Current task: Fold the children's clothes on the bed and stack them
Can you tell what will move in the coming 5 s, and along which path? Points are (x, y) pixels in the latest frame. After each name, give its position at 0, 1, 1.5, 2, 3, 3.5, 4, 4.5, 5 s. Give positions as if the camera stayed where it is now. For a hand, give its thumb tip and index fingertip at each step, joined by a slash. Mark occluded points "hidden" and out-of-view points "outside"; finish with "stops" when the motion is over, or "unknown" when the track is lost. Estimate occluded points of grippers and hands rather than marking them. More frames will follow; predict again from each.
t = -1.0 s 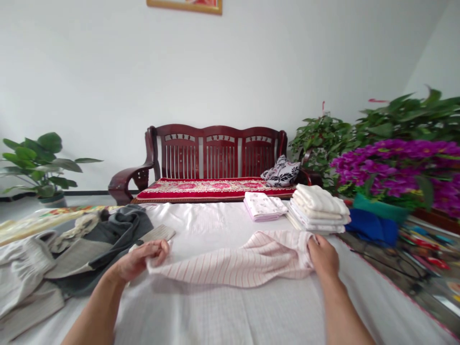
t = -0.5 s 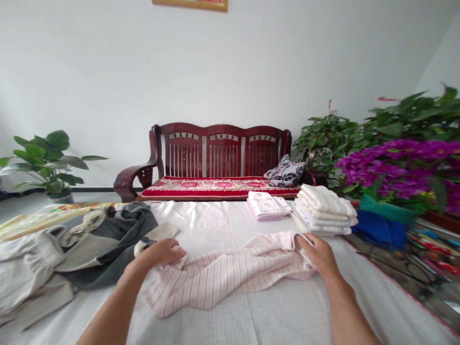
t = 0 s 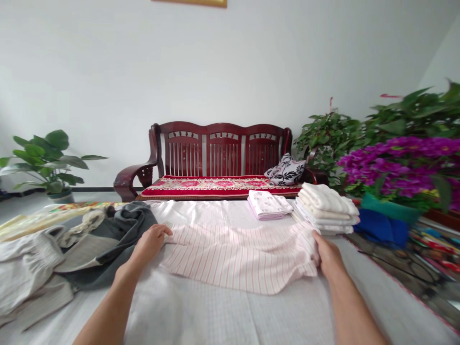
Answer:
pink striped children's pants: (237, 257) (241, 255) (241, 257) (242, 256) (242, 264) (243, 265) (225, 250) stops
dark grey and beige garment: (109, 241) (109, 241) (109, 241) (109, 241) (109, 241) (109, 241) (109, 241) (109, 241) (110, 227)
left hand: (164, 232)/(170, 235) (178, 245)/(173, 247) (165, 235)/(163, 239) (183, 230)/(181, 231) unknown
right hand: (311, 230)/(310, 238) (303, 242)/(302, 243) (318, 250)/(322, 249) (315, 237)/(312, 244) (327, 240)/(326, 238) (320, 251)/(322, 248) (300, 235)/(302, 228) (299, 237)/(298, 233) (297, 237)/(295, 236)

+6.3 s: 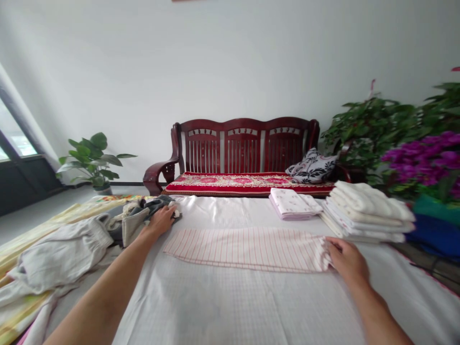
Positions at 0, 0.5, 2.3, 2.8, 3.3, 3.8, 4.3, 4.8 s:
pink striped children's pants: (244, 249) (249, 246) (248, 247) (248, 246) (243, 251) (244, 257) (245, 261) (245, 264)
left hand: (171, 215)/(176, 205) (179, 245)/(184, 243) (166, 258)/(175, 251) (172, 251)/(175, 247) (162, 230)/(162, 229) (165, 229)/(166, 226) (168, 237)/(168, 235) (167, 239)/(169, 237)
right hand: (329, 242)/(325, 240) (340, 243)/(339, 248) (339, 252)/(344, 260) (338, 245)/(341, 239) (369, 241)/(358, 238) (346, 238)/(343, 236) (338, 248)/(338, 245) (353, 297)/(340, 282)

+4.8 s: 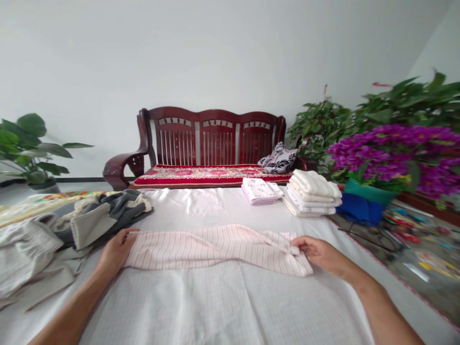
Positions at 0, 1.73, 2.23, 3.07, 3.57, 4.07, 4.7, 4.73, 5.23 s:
pink striped children's pants: (218, 247) (212, 234) (213, 233) (213, 242) (213, 243) (212, 243) (207, 244) stops
left hand: (136, 234)/(138, 232) (137, 227)/(133, 222) unknown
right hand: (298, 257)/(291, 248) (282, 215)/(281, 212) (243, 250)/(242, 251) (252, 255)/(247, 256) (256, 262)/(252, 261) (259, 266)/(254, 265) (268, 227)/(266, 229) (273, 223)/(271, 224) (278, 220)/(282, 220)

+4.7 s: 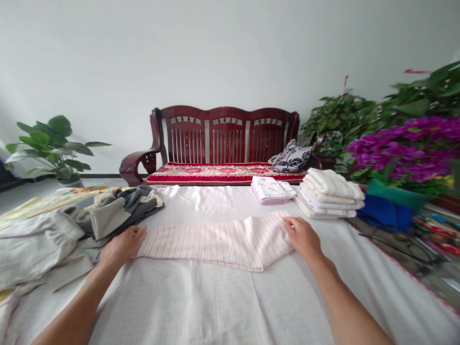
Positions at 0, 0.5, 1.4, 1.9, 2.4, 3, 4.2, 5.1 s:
pink striped children's pants: (216, 241) (217, 241) (225, 231) stops
left hand: (147, 228)/(141, 236) (149, 230)/(143, 231) (179, 236)/(181, 234) (183, 241)/(187, 243) (178, 244)/(182, 246) (187, 234)/(186, 242) (240, 242)/(242, 228) (254, 259)/(265, 258)
right hand: (285, 224)/(282, 225) (289, 221)/(294, 221) (265, 236)/(265, 238) (260, 252)/(260, 252) (261, 257)/(254, 255) (251, 236)/(247, 240) (292, 222)/(294, 215) (303, 219)/(302, 218)

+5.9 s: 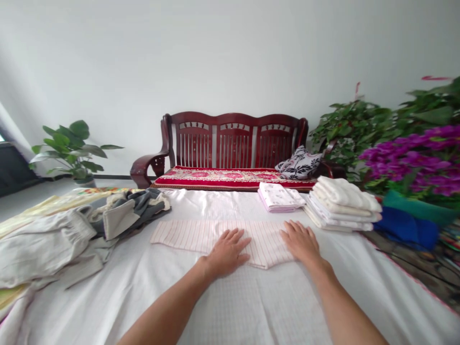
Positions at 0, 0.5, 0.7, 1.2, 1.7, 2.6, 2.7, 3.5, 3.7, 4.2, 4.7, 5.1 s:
pink striped children's pants: (234, 240) (234, 240) (233, 240) (235, 219) (234, 231) stops
left hand: (247, 254)/(250, 238) (182, 226)/(185, 219) (173, 225)/(176, 219) (167, 205)/(162, 206) (155, 238)/(164, 234) (167, 244)/(177, 243) (165, 248)/(175, 244) (164, 244)/(166, 245) (162, 246)/(165, 245) (164, 247)/(176, 246) (212, 226)/(218, 225) (248, 214)/(247, 208)
right hand: (282, 231)/(283, 223) (293, 226)/(286, 219) unknown

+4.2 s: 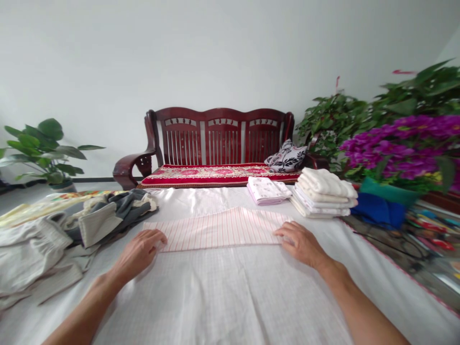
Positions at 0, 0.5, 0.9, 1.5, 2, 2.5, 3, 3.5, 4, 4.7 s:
left hand: (151, 249)/(164, 247) (201, 223)/(207, 222) (237, 209)/(236, 203) (255, 225)/(260, 221) (256, 240)/(259, 227) (185, 235)/(187, 221) (151, 228)/(153, 220) (146, 231)/(143, 226) (152, 228)/(145, 234) (148, 226)/(145, 230)
right hand: (288, 242)/(277, 240) (293, 213)/(289, 217) (283, 215)/(287, 220) (286, 216)/(290, 216) (268, 223)/(270, 212) (270, 222)/(270, 211) (265, 219)/(267, 208) (240, 231)/(239, 219) (210, 239)/(210, 226) (167, 258)/(169, 240)

